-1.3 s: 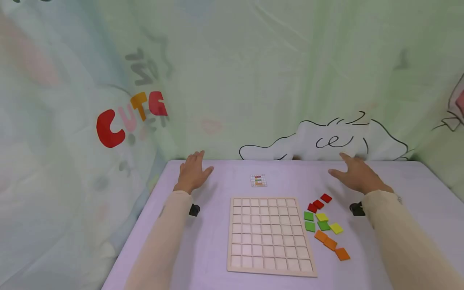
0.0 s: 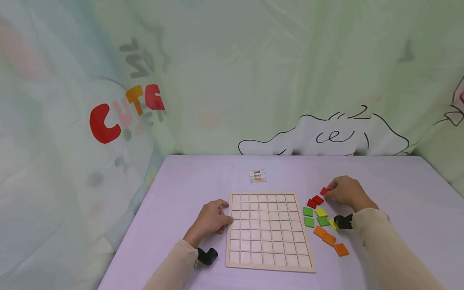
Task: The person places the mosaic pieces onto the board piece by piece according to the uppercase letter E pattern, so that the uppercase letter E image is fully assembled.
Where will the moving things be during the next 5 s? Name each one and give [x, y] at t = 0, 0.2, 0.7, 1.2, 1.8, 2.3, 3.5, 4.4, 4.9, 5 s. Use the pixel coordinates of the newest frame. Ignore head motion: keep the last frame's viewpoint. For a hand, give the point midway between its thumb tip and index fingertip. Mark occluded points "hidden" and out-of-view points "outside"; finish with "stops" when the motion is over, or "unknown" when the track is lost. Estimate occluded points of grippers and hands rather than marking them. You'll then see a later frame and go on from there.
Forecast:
red square mosaic tile: [324, 192] [322, 191] [321, 188] [321, 190] [299, 193] [284, 200] [275, 205] stops
right hand: [338, 195] [336, 193] [333, 185] [333, 192] [309, 195] [293, 202] [285, 207] [284, 207] [290, 198] [296, 194]

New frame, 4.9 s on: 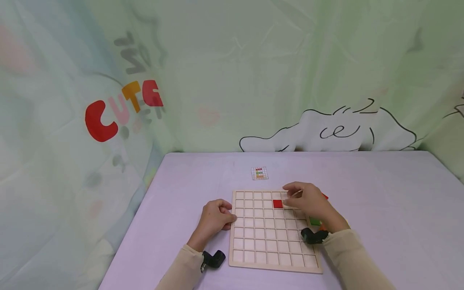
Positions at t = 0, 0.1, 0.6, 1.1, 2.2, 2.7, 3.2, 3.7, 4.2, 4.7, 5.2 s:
red square mosaic tile: [326, 197] [326, 197] [326, 197] [322, 197] [317, 193] [311, 194] [296, 196] [283, 198] [274, 199] [271, 201] [269, 203]
right hand: [293, 195] [300, 192] [330, 191] [333, 198] [330, 196] [323, 196] [307, 199] [294, 201] [286, 201] [282, 203] [280, 205]

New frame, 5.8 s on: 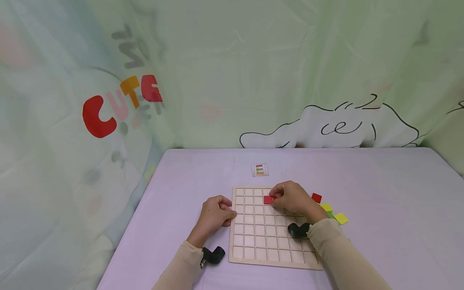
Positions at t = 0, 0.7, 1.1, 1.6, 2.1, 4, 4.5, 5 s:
red square mosaic tile: [316, 197] [316, 197] [316, 197] [316, 196] [313, 197] [283, 194] [269, 195] [262, 197]
right hand: [281, 201] [290, 191] [318, 188] [325, 198] [323, 198] [294, 195] [280, 198] [273, 199]

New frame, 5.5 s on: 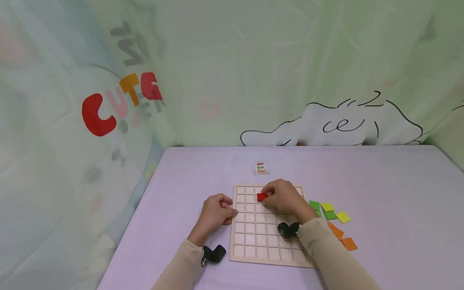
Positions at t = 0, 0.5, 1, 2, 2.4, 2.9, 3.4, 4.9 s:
yellow square mosaic tile: [327, 206] [327, 206] [327, 206] [327, 206] [327, 206] [326, 207] [325, 207] [273, 204]
right hand: [272, 199] [271, 199] [271, 199] [325, 195] [334, 203] [336, 207] [334, 208] [284, 208]

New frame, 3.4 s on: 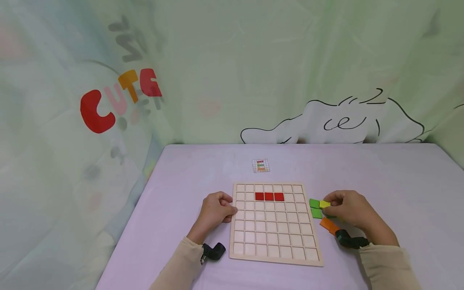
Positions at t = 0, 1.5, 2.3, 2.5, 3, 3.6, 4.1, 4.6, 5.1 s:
yellow square mosaic tile: [325, 205] [273, 202] [261, 205] stops
right hand: [334, 207] [284, 206] [272, 207] [271, 207] [270, 207] [270, 207] [269, 205] [296, 196] [323, 200]

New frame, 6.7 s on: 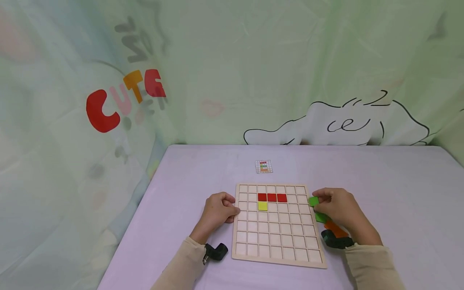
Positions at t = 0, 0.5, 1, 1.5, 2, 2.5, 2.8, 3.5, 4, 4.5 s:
green square mosaic tile: [313, 201] [308, 201] [286, 206] [271, 211] [265, 214] stops
right hand: [324, 201] [319, 204] [297, 209] [281, 214] [275, 217] [274, 217] [274, 218] [273, 218] [284, 207] [330, 211]

